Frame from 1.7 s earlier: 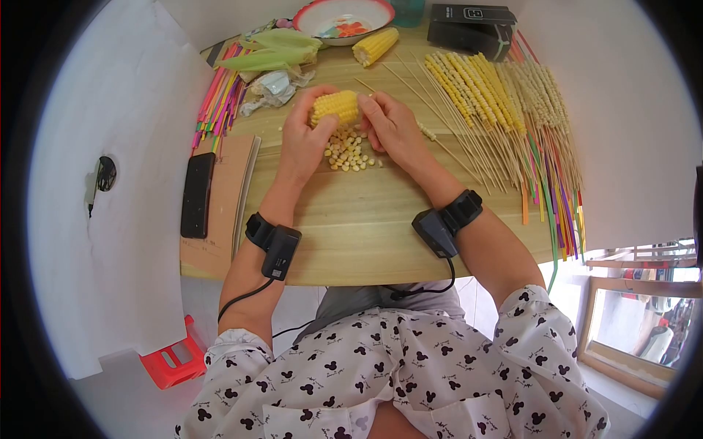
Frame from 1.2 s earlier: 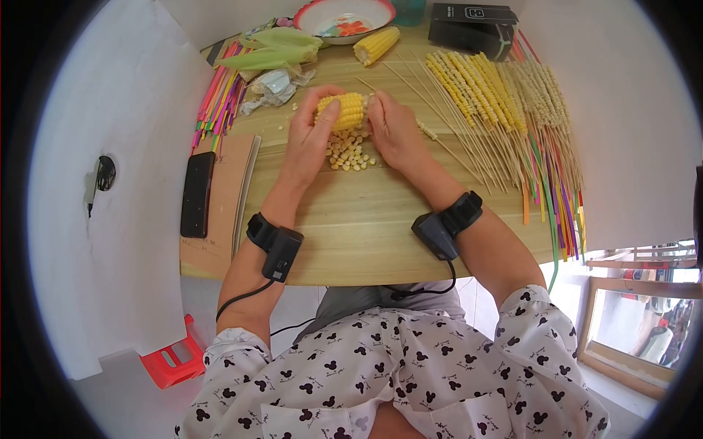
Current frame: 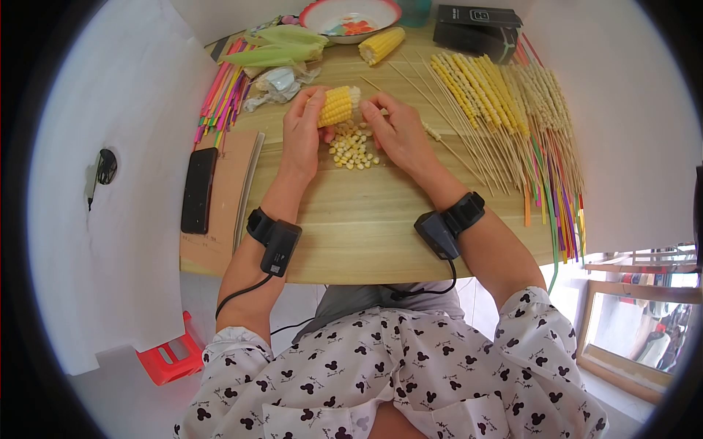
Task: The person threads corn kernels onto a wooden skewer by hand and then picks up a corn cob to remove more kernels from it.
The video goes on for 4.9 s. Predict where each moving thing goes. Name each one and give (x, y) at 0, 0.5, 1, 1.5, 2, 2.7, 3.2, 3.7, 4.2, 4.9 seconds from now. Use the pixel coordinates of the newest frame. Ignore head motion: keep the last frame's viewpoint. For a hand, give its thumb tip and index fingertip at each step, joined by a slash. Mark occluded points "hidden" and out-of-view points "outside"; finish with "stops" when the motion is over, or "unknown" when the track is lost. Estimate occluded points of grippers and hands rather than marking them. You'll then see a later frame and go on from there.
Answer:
left hand: (318, 92)/(332, 92) (326, 92)/(341, 99) (325, 92)/(342, 99) (328, 92)/(339, 96) (332, 94)/(344, 98) (332, 94)/(344, 96) (326, 91)/(336, 91) (332, 96)/(340, 93) (338, 100)/(346, 95) (336, 99)/(340, 93)
right hand: (361, 107)/(367, 116) (358, 106)/(372, 116) (365, 105)/(373, 109) (365, 103)/(371, 115) (366, 100)/(372, 115) (371, 97)/(371, 113) (367, 103)/(372, 115) (359, 103)/(375, 117) (373, 96)/(375, 110) (368, 100)/(370, 112)

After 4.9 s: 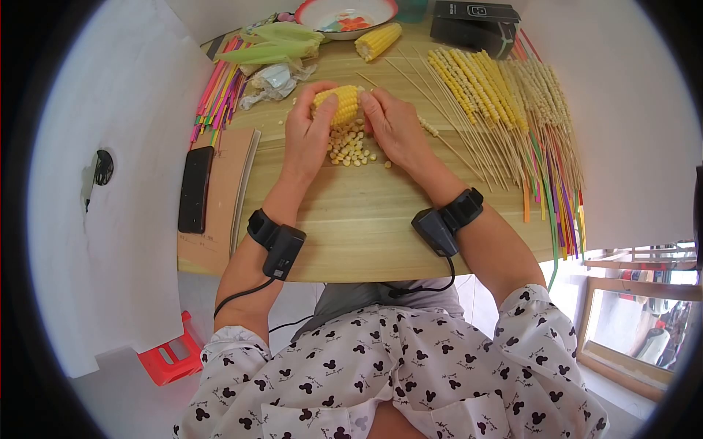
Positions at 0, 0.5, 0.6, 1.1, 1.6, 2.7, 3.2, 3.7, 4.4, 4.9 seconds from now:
left hand: (332, 96)/(336, 89) (326, 97)/(331, 88) (326, 97)/(331, 88) (337, 103)/(339, 83) (332, 92)/(343, 87) (322, 92)/(329, 86) (318, 92)/(331, 88) (322, 93)/(335, 89) stops

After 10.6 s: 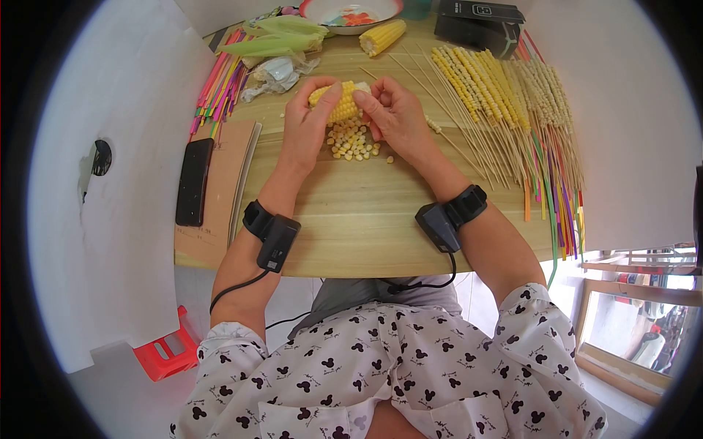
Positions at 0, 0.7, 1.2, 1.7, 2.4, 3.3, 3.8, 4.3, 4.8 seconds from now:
left hand: (337, 87)/(340, 85) (336, 89)/(341, 86) (336, 87)/(342, 86) (332, 85)/(339, 84) (327, 86)/(333, 82) (345, 94)/(348, 86) (334, 88)/(341, 84) (325, 83)/(339, 84) (315, 83)/(323, 81)
right hand: (354, 96)/(370, 105) (357, 101)/(372, 107) (355, 94)/(372, 106) (357, 97)/(371, 103) (362, 110)/(365, 102) (361, 87)/(375, 103) (359, 93)/(369, 101) (361, 106)/(372, 98) (364, 97)/(364, 99)

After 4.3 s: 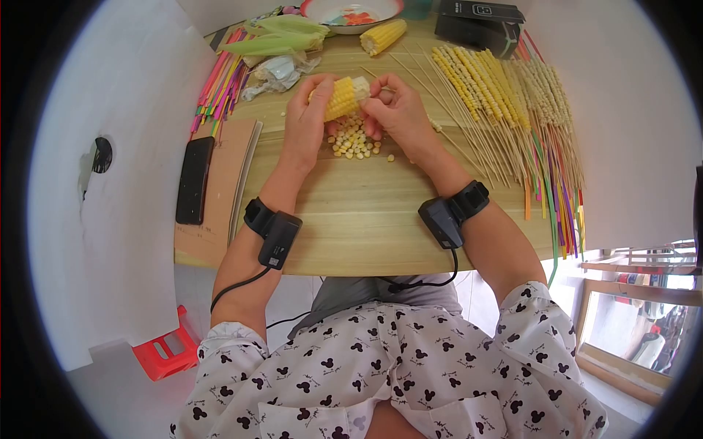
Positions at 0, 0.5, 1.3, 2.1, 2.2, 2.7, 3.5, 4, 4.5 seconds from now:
left hand: (326, 81)/(340, 82) (316, 81)/(325, 79) (330, 84)/(340, 85) (331, 90)/(338, 81) (330, 90)/(337, 81) (334, 92)/(339, 82) (330, 91)/(337, 82) (338, 95)/(340, 82) (340, 98)/(341, 83)
right hand: (362, 104)/(373, 97) (365, 95)/(365, 98) (357, 96)/(372, 110) (362, 106)/(371, 104) (362, 106)/(370, 104) (352, 101)/(374, 111) (358, 97)/(369, 106) stops

